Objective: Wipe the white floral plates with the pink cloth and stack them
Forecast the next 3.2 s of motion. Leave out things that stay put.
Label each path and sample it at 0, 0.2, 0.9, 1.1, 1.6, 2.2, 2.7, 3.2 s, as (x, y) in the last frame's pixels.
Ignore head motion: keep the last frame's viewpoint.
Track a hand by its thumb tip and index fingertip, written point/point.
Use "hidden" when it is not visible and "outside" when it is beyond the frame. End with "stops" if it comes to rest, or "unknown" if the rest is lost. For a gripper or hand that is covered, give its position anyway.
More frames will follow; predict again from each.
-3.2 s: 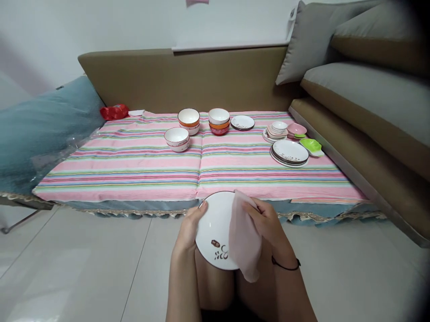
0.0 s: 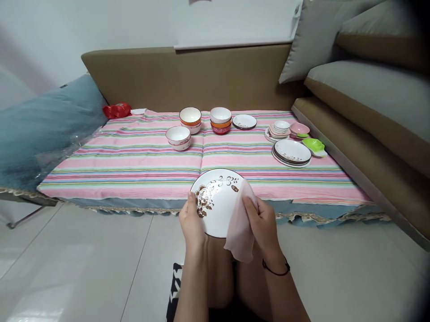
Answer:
white floral plate: (219, 203) (217, 200) (227, 202) (225, 202) (226, 209) (225, 210) (228, 257) (225, 211)
pink cloth: (241, 224) (238, 224) (248, 225) (248, 226) (252, 229) (249, 221) (259, 250) (250, 228)
left hand: (194, 191)/(202, 190) (192, 191)/(200, 189) (215, 200)/(215, 196) (213, 202)/(214, 200) (206, 194)/(215, 197) (207, 196)/(214, 203) (219, 220)/(224, 223) (207, 194)/(213, 198)
right hand: (245, 199)/(256, 215) (241, 203)/(248, 215) (252, 202)/(253, 211) (251, 202)/(259, 216) (256, 199)/(263, 216) (254, 200)/(261, 216) (240, 220)/(245, 233) (248, 199)/(246, 207)

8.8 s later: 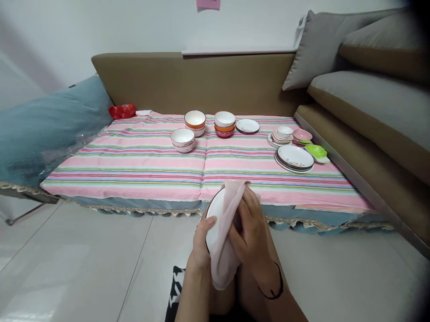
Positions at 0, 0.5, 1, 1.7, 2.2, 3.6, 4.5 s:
pink cloth: (228, 233) (225, 231) (223, 221) (221, 211) (242, 213) (248, 212) (224, 206)
left hand: (211, 215)/(222, 200) (210, 209)/(221, 209) (199, 204)/(220, 192) (195, 200)/(222, 196) (191, 201)/(209, 191) (187, 201)/(209, 191) (191, 201)/(207, 193)
right hand: (228, 217)/(229, 190) (226, 217)/(214, 205) unknown

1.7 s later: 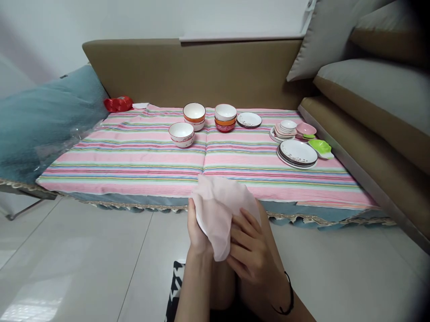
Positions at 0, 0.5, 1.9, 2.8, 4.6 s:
white floral plate: (222, 213) (219, 213) (222, 221) (220, 223) (215, 218)
pink cloth: (222, 209) (244, 212) (251, 211) (225, 205) (213, 223)
left hand: (194, 198)/(223, 194) (190, 199)/(209, 188) (186, 199)/(210, 189) (190, 199)/(207, 191) (191, 198)/(210, 189)
right hand: (227, 248)/(222, 252) (261, 241)/(255, 244) (253, 219)/(244, 199) (207, 239)/(194, 221) (224, 221)/(223, 191)

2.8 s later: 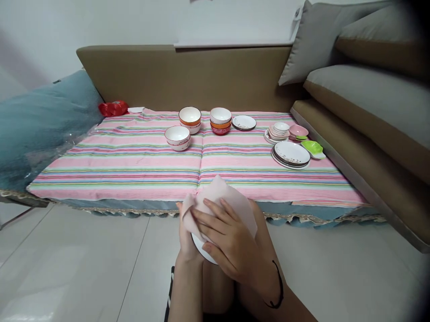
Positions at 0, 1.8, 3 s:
white floral plate: (216, 225) (211, 220) (215, 214)
pink cloth: (220, 207) (209, 227) (215, 225)
left hand: (186, 203)/(203, 194) (187, 201)/(206, 191) (199, 198)/(217, 191)
right hand: (203, 242)/(190, 224) (220, 223)/(218, 194) (237, 242)/(227, 220)

